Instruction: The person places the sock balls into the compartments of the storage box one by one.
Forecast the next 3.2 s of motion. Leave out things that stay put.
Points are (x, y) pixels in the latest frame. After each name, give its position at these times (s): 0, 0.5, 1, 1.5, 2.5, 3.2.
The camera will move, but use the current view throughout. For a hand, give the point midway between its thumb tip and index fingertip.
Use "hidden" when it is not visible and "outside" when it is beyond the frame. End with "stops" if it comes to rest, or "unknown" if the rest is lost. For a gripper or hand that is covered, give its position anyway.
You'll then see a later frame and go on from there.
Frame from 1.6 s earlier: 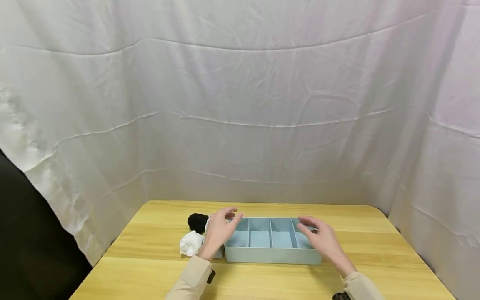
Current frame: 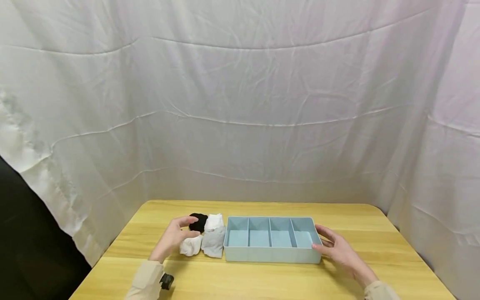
round white sock ball: (191, 245) (191, 245) (191, 245) (192, 244) (201, 225) (218, 219)
left hand: (200, 226) (199, 234) (199, 238) (197, 242) (203, 220) (219, 216)

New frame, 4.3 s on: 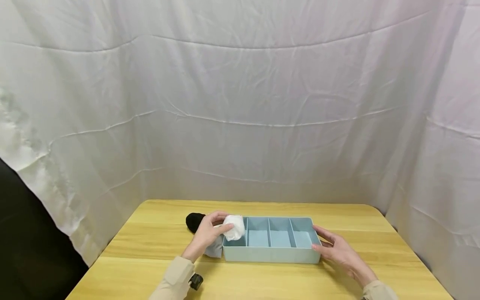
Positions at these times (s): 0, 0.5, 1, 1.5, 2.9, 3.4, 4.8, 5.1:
round white sock ball: (234, 227) (236, 237) stops
gray sock ball: (214, 247) (214, 247) (214, 247) (214, 247) (211, 239) (211, 227) (238, 220) (246, 221)
left hand: (233, 221) (224, 216) (216, 223) (215, 232) (213, 230) (211, 217) (239, 214) (246, 216)

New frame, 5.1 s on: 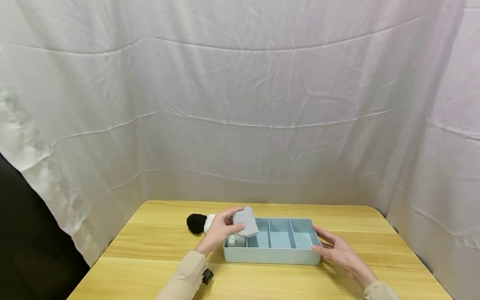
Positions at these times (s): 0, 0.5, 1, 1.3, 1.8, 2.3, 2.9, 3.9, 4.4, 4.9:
gray sock ball: (246, 222) (254, 228) (259, 236) stops
left hand: (246, 217) (254, 221) (251, 219) (246, 217) (229, 211) (212, 210) (196, 208) (201, 216) (200, 218) (196, 211)

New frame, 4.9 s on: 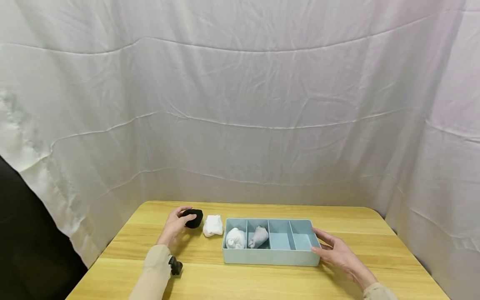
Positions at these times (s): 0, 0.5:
black sock ball: (193, 218) (204, 215)
left hand: (196, 211) (207, 209)

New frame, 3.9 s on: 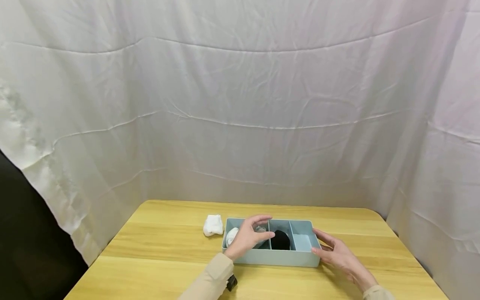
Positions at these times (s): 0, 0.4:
left hand: (275, 225) (265, 220)

